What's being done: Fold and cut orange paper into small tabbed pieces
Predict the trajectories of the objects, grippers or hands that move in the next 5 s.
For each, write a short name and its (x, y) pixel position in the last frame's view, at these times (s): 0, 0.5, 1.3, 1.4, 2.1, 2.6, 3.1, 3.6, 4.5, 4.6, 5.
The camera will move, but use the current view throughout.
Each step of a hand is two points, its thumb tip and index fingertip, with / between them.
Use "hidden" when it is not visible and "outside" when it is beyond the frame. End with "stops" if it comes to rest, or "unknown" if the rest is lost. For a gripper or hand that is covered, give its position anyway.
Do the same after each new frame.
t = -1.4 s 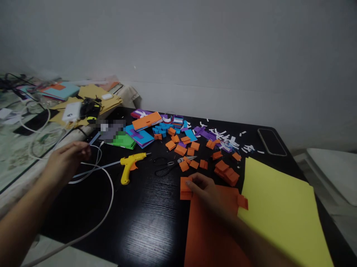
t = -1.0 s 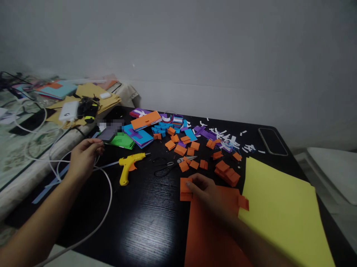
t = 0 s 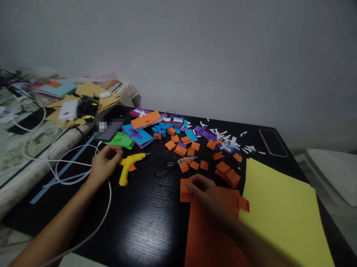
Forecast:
left hand: (123, 152)/(121, 151) (122, 152)/(121, 152) (122, 152)/(120, 152) (122, 152)/(121, 152) (122, 152)/(121, 152) (122, 152)/(121, 152) (122, 152)/(121, 151) (107, 139)/(106, 133) (106, 136)/(102, 130) (107, 134)/(100, 130) (115, 133)/(102, 127)

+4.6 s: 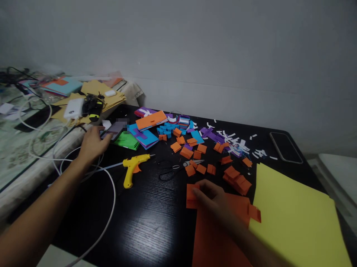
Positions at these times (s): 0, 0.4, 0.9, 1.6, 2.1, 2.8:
left hand: (112, 134)/(105, 129) (119, 133)/(106, 126) (123, 129)/(109, 122) (124, 130)/(113, 121) (124, 130)/(115, 123) (124, 129)/(112, 123)

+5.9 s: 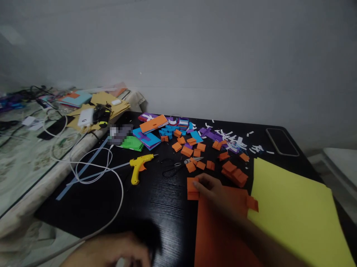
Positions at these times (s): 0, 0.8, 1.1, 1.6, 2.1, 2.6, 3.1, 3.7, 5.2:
left hand: outside (191, 182)/(187, 189) (189, 182)/(185, 189) stops

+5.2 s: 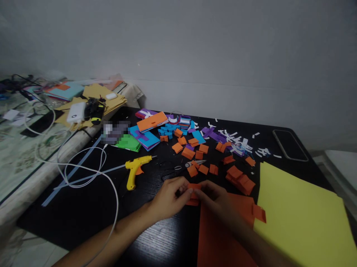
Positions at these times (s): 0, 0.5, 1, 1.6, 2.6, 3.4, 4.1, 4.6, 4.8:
folded orange paper piece: (194, 194) (194, 193) (193, 192) (193, 191) (193, 192) (193, 190) (204, 198) stops
left hand: (190, 188)/(185, 196) (191, 187)/(185, 195) (189, 185)/(185, 192) (190, 185)/(186, 192) (190, 185)/(186, 192) (190, 183)/(186, 189) (204, 190)/(194, 194) (204, 194)/(193, 193) (203, 194)/(193, 194)
right hand: (194, 190)/(196, 193) (194, 189)/(195, 191) (195, 187)/(197, 192) (195, 188)/(198, 192) (195, 188)/(198, 194) (195, 187)/(199, 192) (203, 192)/(208, 196) (202, 194)/(206, 194) (202, 195)/(206, 197)

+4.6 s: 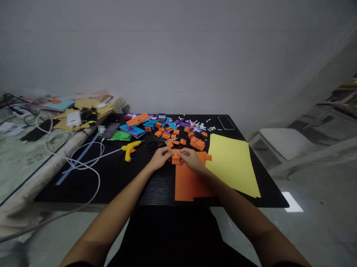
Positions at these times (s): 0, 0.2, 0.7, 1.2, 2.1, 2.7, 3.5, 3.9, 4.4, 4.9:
yellow hot glue gun: (129, 148) (129, 148) (129, 148) (129, 148) (129, 148) (133, 142) (137, 134) (156, 142) (157, 146) (161, 150)
left hand: (176, 152)/(171, 156) (176, 153)/(171, 157) (176, 153)/(171, 157) (176, 154)/(172, 157) (166, 146)/(165, 150) unknown
right hand: (176, 153)/(179, 156) (176, 153)/(180, 157) (176, 153)/(180, 156) (176, 154)/(176, 151) (178, 157)/(175, 151) (180, 157)/(181, 153) (178, 154)/(182, 149) (179, 153)/(183, 151) (178, 154)/(180, 150) (177, 155)/(179, 150)

